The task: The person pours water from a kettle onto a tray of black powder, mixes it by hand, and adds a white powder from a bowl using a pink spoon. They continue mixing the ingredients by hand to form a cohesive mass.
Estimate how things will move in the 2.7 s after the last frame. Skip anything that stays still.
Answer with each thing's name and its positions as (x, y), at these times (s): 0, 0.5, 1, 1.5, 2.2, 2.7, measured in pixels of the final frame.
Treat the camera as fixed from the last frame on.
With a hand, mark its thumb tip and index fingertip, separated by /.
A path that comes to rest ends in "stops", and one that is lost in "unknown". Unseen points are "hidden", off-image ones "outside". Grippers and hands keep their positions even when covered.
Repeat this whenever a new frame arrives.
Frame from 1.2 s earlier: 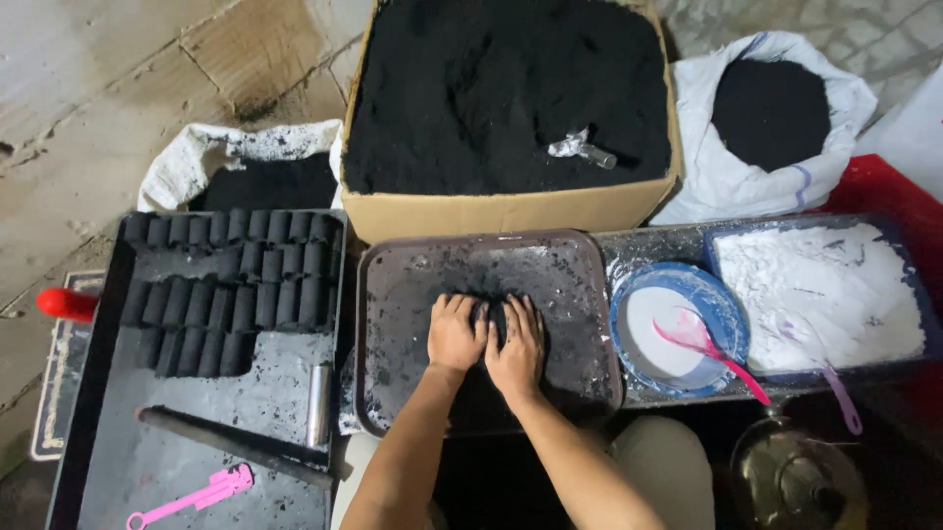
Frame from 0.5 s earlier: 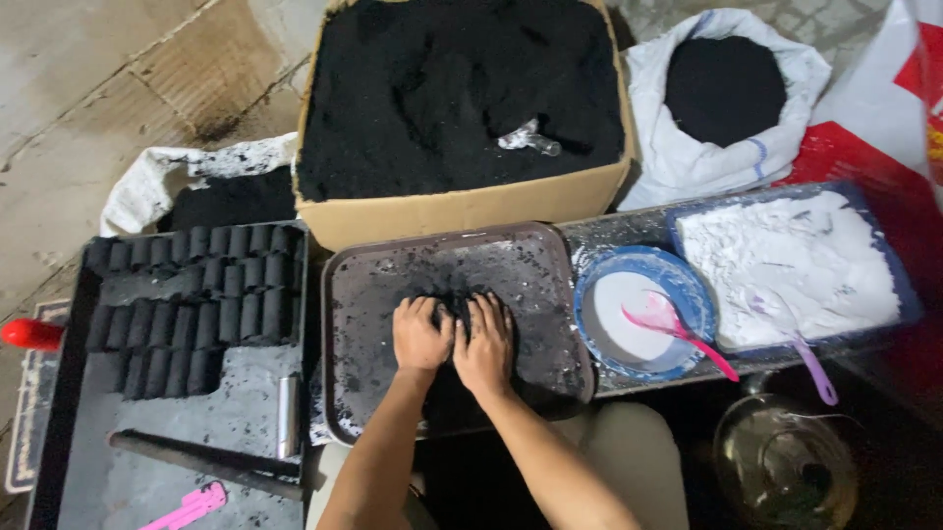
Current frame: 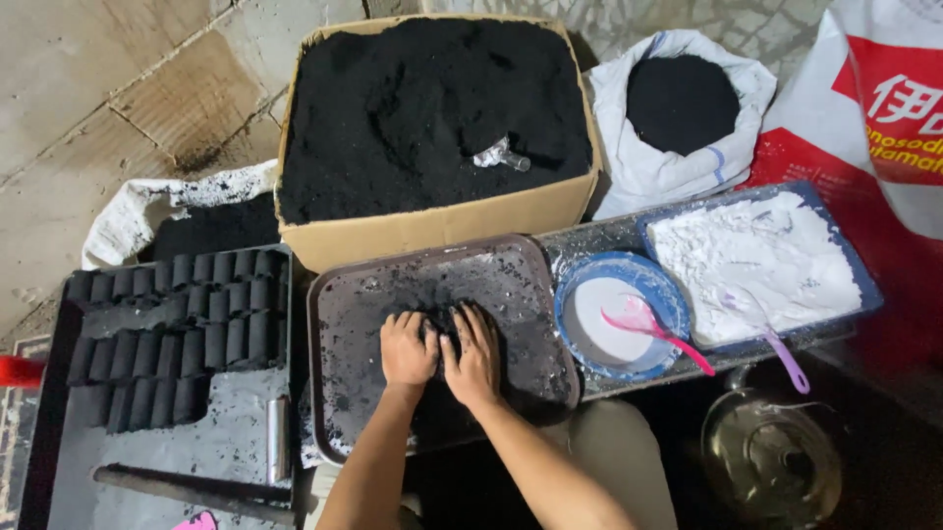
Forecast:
black powder dough lump: (441, 325) (432, 328) (431, 330) (428, 343) (424, 334) (430, 332)
left hand: (429, 325)/(427, 326) (430, 344)/(425, 316) (425, 345)/(421, 317) (421, 354)/(410, 316) (418, 350)/(404, 326) (425, 359)/(409, 320)
right hand: (443, 337)/(453, 310) (440, 338)/(439, 315) (436, 338)/(441, 310) (442, 398)/(418, 316) (449, 361)/(435, 323) (452, 336)/(447, 308)

